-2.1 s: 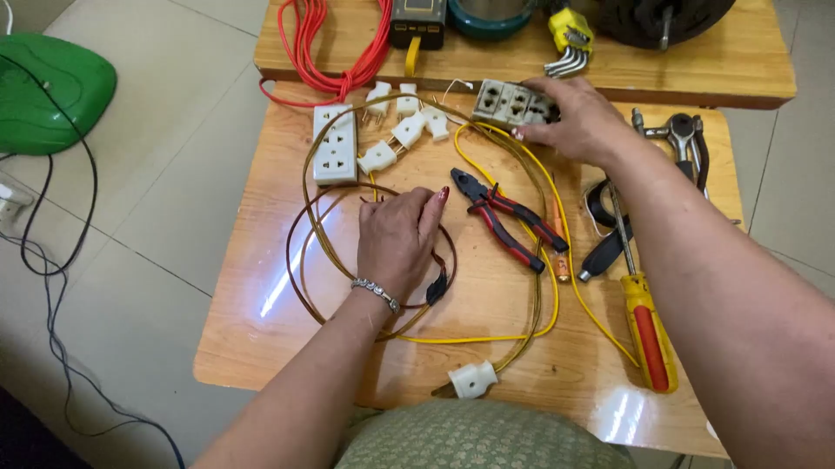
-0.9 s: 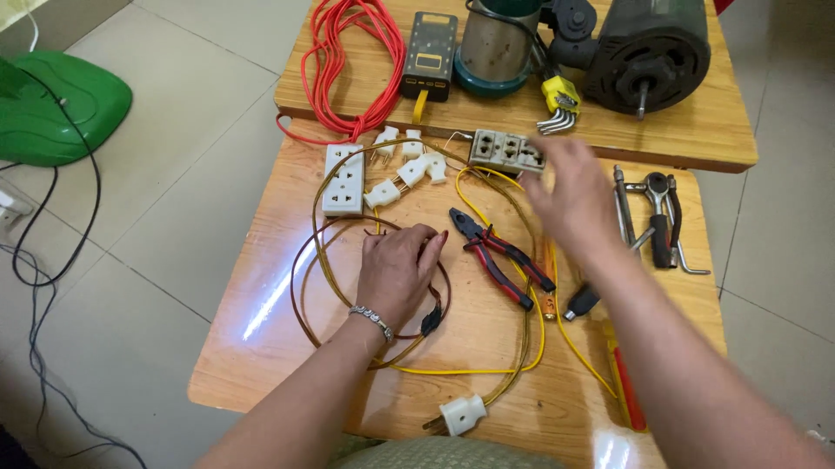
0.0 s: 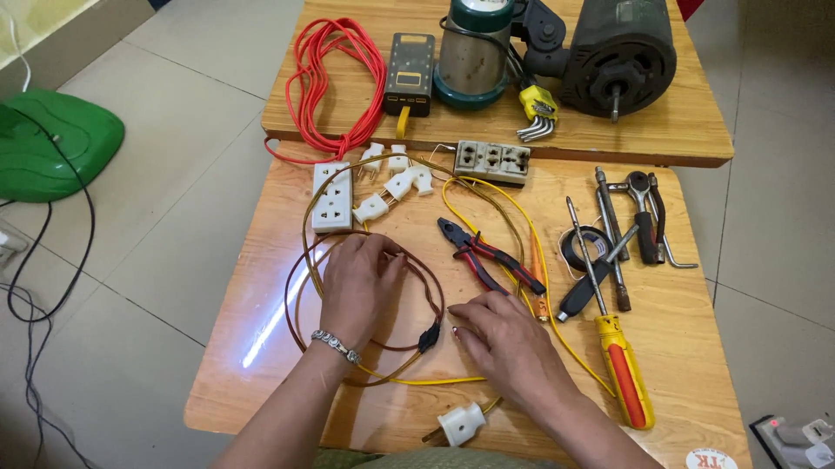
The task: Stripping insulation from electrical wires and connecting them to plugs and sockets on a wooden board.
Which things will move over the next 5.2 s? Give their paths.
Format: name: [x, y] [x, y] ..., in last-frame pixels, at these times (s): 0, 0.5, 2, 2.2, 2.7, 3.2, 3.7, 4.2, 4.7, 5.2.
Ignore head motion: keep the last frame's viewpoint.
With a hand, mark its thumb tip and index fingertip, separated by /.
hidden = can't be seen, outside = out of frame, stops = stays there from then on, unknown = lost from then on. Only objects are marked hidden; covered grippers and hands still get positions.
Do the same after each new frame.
red and black pliers: [479, 253] [479, 253] [479, 253] [479, 253] [479, 253] [479, 253] [479, 253] [475, 250] [472, 239] [448, 224]
white two-pin plug: [370, 208] [370, 208] [370, 208] [370, 208] [370, 208] [379, 200] [406, 217] [424, 248] stops
brown cable with black taped splice: [429, 337] [429, 337] [434, 333] [437, 329] [450, 326] stops
left hand: [400, 261]/[392, 254] [405, 268]/[405, 258] [400, 220]/[393, 208] [408, 210]/[404, 205] [418, 216]/[417, 208] [388, 216]/[378, 180] [415, 222]/[403, 198] [440, 253]/[425, 227] [437, 250]/[421, 225] [433, 247]/[419, 222]
right hand: [462, 335]/[455, 314] [456, 316]/[458, 289] [445, 314]/[454, 271] [447, 310]/[454, 280] [465, 278]/[470, 268] [510, 254]/[512, 275] [507, 277]/[513, 251] [508, 271]/[514, 258] [508, 260]/[508, 259] [483, 234]/[485, 224]

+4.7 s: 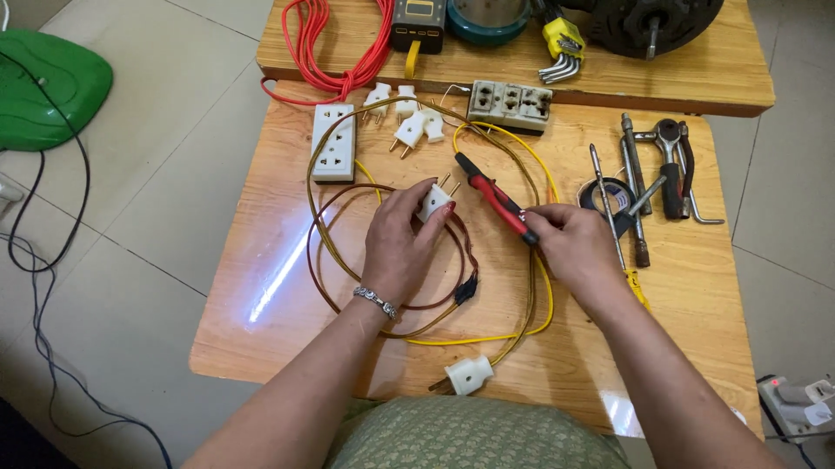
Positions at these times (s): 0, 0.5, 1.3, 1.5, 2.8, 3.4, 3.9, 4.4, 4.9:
red and black pliers: [492, 194] [466, 177] [454, 177] stops
white two-pin plug: [434, 202] [434, 200] [408, 163] [391, 169] stops
brown cable with black taped splice: [466, 289] [466, 289] [466, 289] [466, 289] [457, 294] [453, 303] [466, 298] [436, 302] [425, 305]
left hand: [451, 207]/[433, 180] [447, 204]/[431, 177] [430, 180]/[415, 161] [460, 245]/[427, 220] [451, 173]/[427, 140] [460, 166]/[464, 163] [485, 181]/[473, 185] [473, 183]/[463, 154] [473, 205]/[481, 158]
right hand: [527, 220]/[525, 219] [500, 192]/[502, 181] [537, 243]/[560, 226] [532, 234]/[558, 217] [475, 216]/[464, 211] [493, 197]/[491, 194] [481, 207]/[485, 201] [479, 207]/[483, 205] [483, 190]/[481, 190]

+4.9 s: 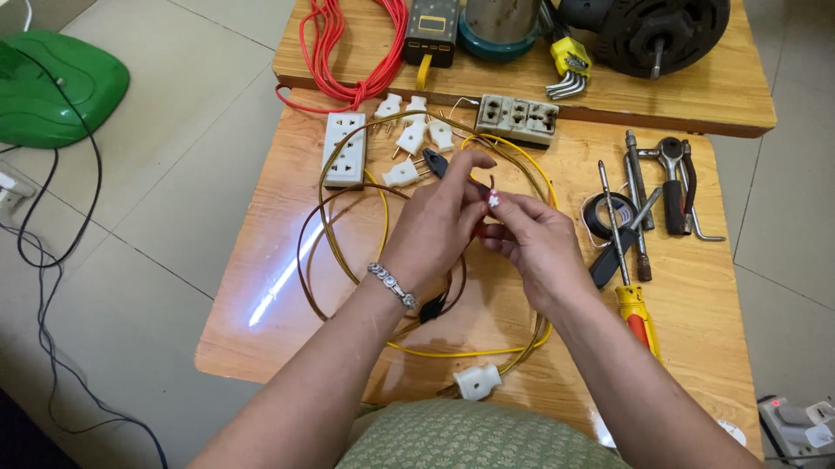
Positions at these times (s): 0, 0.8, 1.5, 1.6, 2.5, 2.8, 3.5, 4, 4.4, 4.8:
brown cable with black taped splice: [432, 307] [441, 304] [425, 292] [418, 290] [403, 296] [412, 322] [441, 300] [493, 249] [475, 233] [469, 218]
left hand: [480, 213]/[490, 167] [447, 214]/[441, 197] [465, 222]/[471, 211] [454, 222]/[467, 212] [469, 241]/[462, 223] [464, 236]/[469, 247] [460, 225]/[462, 211] [472, 211]/[475, 212] [477, 251]/[472, 240] [463, 234]/[460, 223]
right hand: [490, 198]/[488, 198] [507, 218]/[507, 217] [486, 217]/[497, 211] [476, 234]/[488, 211] [486, 231]/[488, 222] [484, 240]/[481, 237] [485, 226]/[495, 227] [496, 219]/[495, 219] [474, 222]/[488, 202] [484, 226]/[496, 203]

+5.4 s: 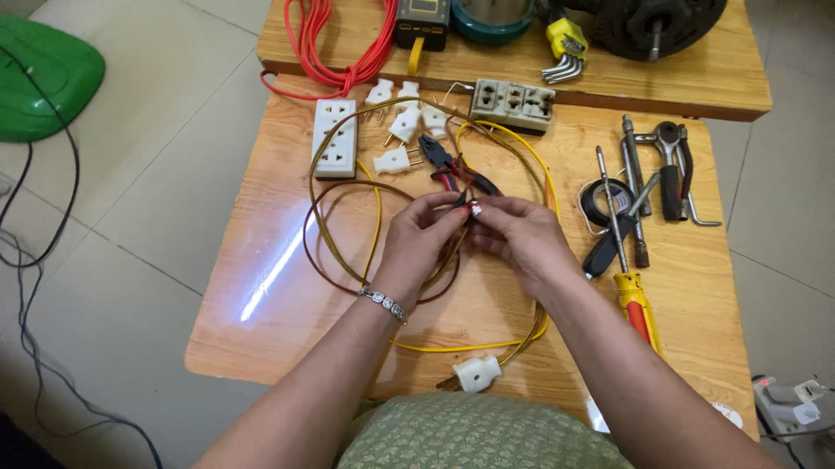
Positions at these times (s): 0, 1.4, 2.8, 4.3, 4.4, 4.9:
brown cable with black taped splice: [466, 203] [476, 228] [470, 219] [466, 216] [463, 217] [473, 211]
left hand: [467, 213]/[458, 196] [477, 247]/[474, 213] [465, 213]/[467, 217] [458, 218]/[455, 198] [451, 210]/[455, 198] [480, 232]/[471, 217]
right hand: [474, 210]/[480, 202] [489, 226]/[491, 229] [479, 228]/[476, 230] [487, 229]/[475, 214] [473, 232]/[472, 215] [495, 212]/[493, 193]

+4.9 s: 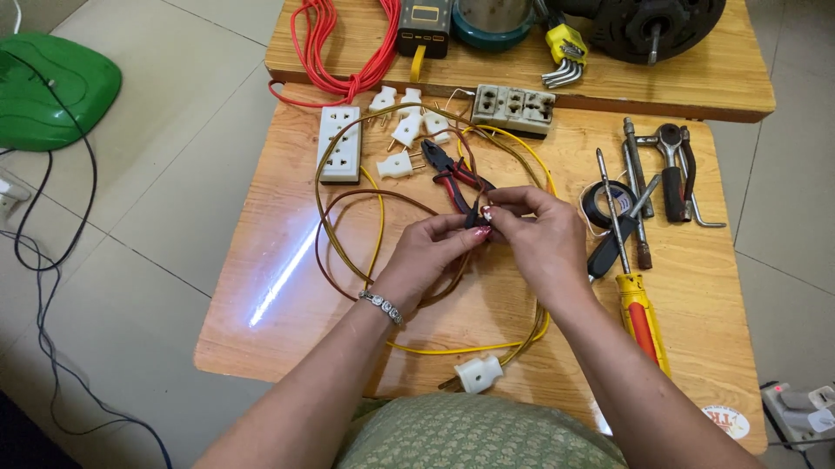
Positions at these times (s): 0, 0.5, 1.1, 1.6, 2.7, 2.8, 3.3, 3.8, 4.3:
brown cable with black taped splice: [475, 216] [463, 209] [463, 210] [472, 213] [465, 211] [470, 205] [466, 197] [464, 191] [473, 189]
left hand: [482, 236]/[474, 222] [468, 219]/[466, 219] [464, 220]/[463, 205] [476, 229]/[472, 215] [457, 214]/[456, 202] [458, 212]/[459, 201] [455, 213]/[457, 208] [452, 202]/[452, 199] [459, 225]/[459, 198]
right hand: [497, 217]/[494, 198] [484, 210]/[487, 195] [475, 217]/[476, 206] [497, 200]/[490, 200] [477, 223]/[477, 211] [480, 217]/[480, 206] [493, 206]/[489, 202] [501, 213]/[503, 217] [540, 237]/[543, 225]

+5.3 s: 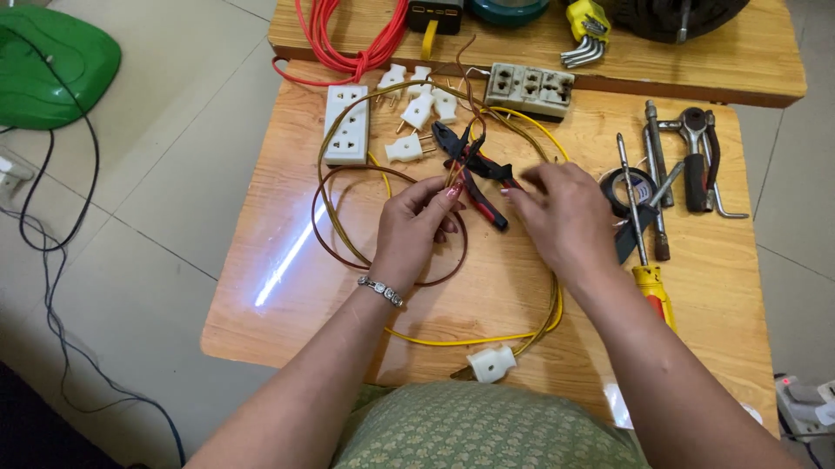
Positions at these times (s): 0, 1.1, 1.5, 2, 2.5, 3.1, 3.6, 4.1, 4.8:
red and black pliers: [472, 164] [507, 176] [514, 199] [491, 203] [484, 199] [492, 190] stops
brown cable with black taped splice: [470, 146] [436, 132] [437, 125] [448, 132] [458, 134] [474, 131] [478, 126] [467, 126] [473, 129]
left hand: [453, 191]/[453, 184] [432, 172]/[428, 169] [434, 167]/[427, 163] [441, 173]/[434, 170] [449, 176]/[443, 174] [455, 164]/[454, 165] [460, 160]/[455, 161] [452, 156]/[448, 157] [461, 157]/[442, 137]
right hand: [513, 194]/[526, 176] [511, 204]/[506, 193] [507, 245]/[515, 230] [490, 243]/[495, 243] [486, 239]/[491, 239] [487, 227]/[489, 230] [488, 227]/[491, 229] [498, 230]/[500, 233] [491, 236]/[494, 232]

